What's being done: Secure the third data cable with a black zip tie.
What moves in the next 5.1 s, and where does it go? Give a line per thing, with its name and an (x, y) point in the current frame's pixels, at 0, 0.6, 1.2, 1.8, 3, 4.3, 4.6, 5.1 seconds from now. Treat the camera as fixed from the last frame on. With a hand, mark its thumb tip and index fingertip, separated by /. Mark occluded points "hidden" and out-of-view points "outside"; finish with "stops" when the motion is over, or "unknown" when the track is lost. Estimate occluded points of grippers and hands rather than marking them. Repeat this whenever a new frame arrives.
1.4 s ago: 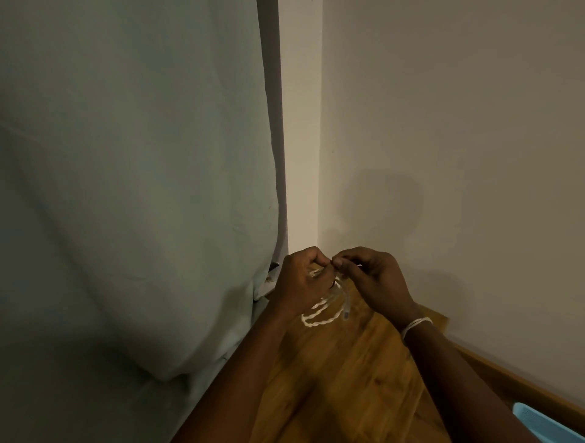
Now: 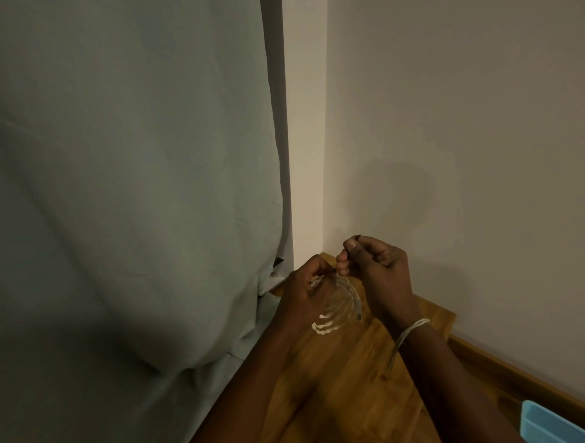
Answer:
coiled white braided data cable: (335, 304) (323, 287) (336, 296) (334, 312) (334, 309) (329, 301) (333, 301) (337, 311)
black zip tie: (338, 267) (317, 261) (329, 269) (334, 283) (338, 280) (335, 276) (338, 272) (340, 279)
left hand: (333, 271)/(336, 271) (321, 264)/(318, 253) (336, 274)/(334, 261) (343, 289)/(340, 274) (341, 285)/(333, 271) (340, 285)/(334, 272) (342, 281)/(336, 270) (337, 281)/(336, 274)
right hand: (351, 242)/(338, 249) (329, 285)/(325, 283) (361, 255)/(346, 261) (347, 277)/(338, 282) (346, 281)/(343, 280) (342, 273)/(336, 270) (347, 270)/(339, 269) (347, 289)/(341, 277)

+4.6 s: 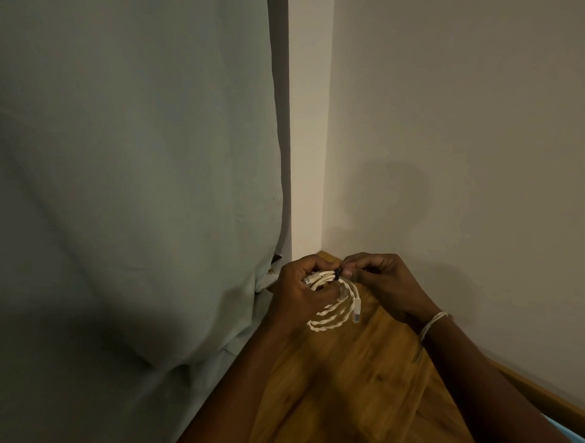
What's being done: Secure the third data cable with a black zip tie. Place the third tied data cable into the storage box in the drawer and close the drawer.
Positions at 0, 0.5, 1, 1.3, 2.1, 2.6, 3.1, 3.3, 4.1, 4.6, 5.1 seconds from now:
coiled white braided data cable: (333, 301) (337, 311) (386, 332) (471, 369) outside outside outside outside stops
black zip tie: (338, 272) (340, 278) (388, 296) (467, 335) (577, 441) (552, 441) outside (525, 430) stops
wooden drawer: (539, 406) (539, 406) (539, 406) (539, 406) (539, 406) (539, 406) (539, 406) (539, 406) outside outside (481, 433)
left hand: (343, 281)/(337, 269) (338, 281)/(337, 274) (381, 300)/(386, 293) (469, 338)/(475, 331) outside outside outside outside/(552, 437) (385, 400)/(385, 376) (376, 402)/(375, 381) (377, 400)/(376, 379)
right hand: (348, 270)/(340, 269) (348, 290)/(342, 277) (404, 308)/(396, 293) (511, 347)/(489, 333) outside outside outside outside outside outside outside

